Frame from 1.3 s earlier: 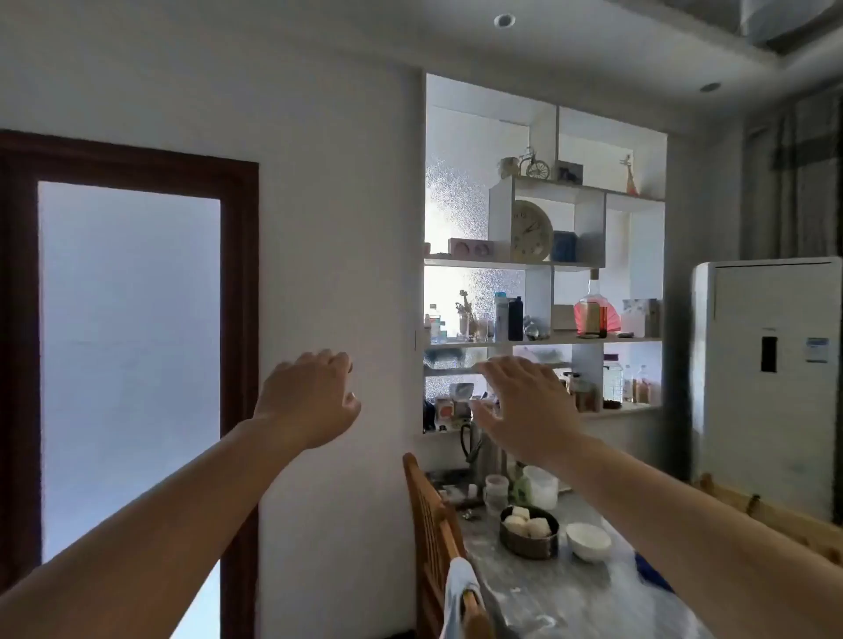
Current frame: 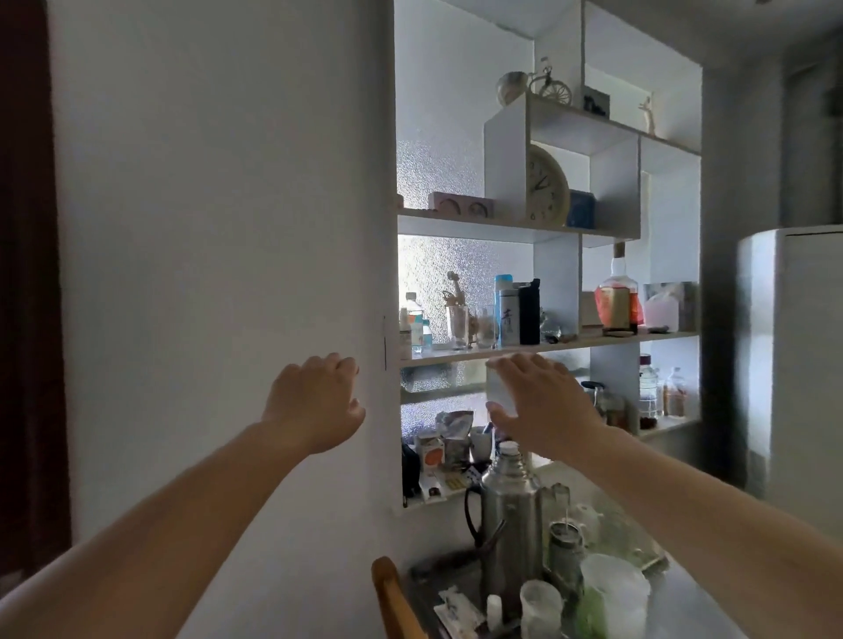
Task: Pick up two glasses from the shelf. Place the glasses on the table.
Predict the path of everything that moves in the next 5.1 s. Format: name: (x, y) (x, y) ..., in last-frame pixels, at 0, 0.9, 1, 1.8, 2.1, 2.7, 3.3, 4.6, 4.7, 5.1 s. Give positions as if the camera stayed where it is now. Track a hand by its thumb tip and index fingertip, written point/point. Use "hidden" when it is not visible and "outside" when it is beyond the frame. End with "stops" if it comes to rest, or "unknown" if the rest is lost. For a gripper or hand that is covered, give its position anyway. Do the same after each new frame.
clear drinking glass: (462, 329) (462, 329) (462, 329) (462, 329) (462, 329) (459, 330) (463, 326) (554, 382) (579, 391) (751, 470)
clear drinking glass: (483, 328) (483, 328) (483, 328) (483, 328) (483, 328) (482, 327) (491, 325) (613, 392) (647, 404) outside
left hand: (360, 392)/(353, 364) (373, 352)/(376, 338) (385, 350)/(389, 336) (456, 331)/(441, 319) (462, 330)/(444, 320) (470, 323)/(444, 319) (471, 321)/(453, 318) (552, 372)/(551, 351) (579, 382)/(577, 359) (777, 464)/(743, 421)
right hand: (485, 402)/(489, 360) (440, 355)/(451, 333) (446, 351)/(457, 332) (479, 336)/(492, 326) (481, 332)/(496, 324) (470, 324)/(494, 318) (479, 323)/(500, 314) (589, 376)/(646, 376) (619, 386)/(684, 386) outside

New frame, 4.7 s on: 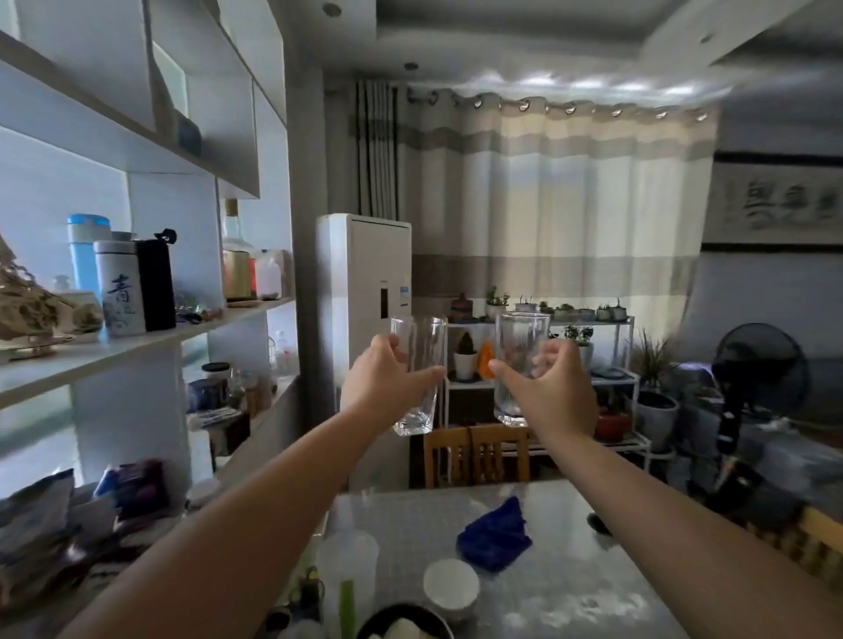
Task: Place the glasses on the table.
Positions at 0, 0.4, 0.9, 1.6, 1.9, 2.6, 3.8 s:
clear drinking glass: (416, 374) (576, 397) (597, 425) (576, 484) (568, 520) (579, 581) (583, 593)
clear drinking glass: (519, 369) (690, 396) (693, 421) (625, 477) (618, 513) (622, 569) (635, 578)
left hand: (446, 364)/(403, 337) (606, 387)/(552, 363) (620, 418)/(573, 395) (593, 482)/(558, 467) (586, 522)/(553, 508) (594, 596)/(567, 571) (591, 628)/(536, 581)
right hand: (493, 357)/(541, 345) (655, 387)/(698, 377) (665, 411)/(701, 404) (607, 473)/(631, 466) (602, 512)/(623, 502) (607, 576)/(629, 566) (646, 608)/(650, 554)

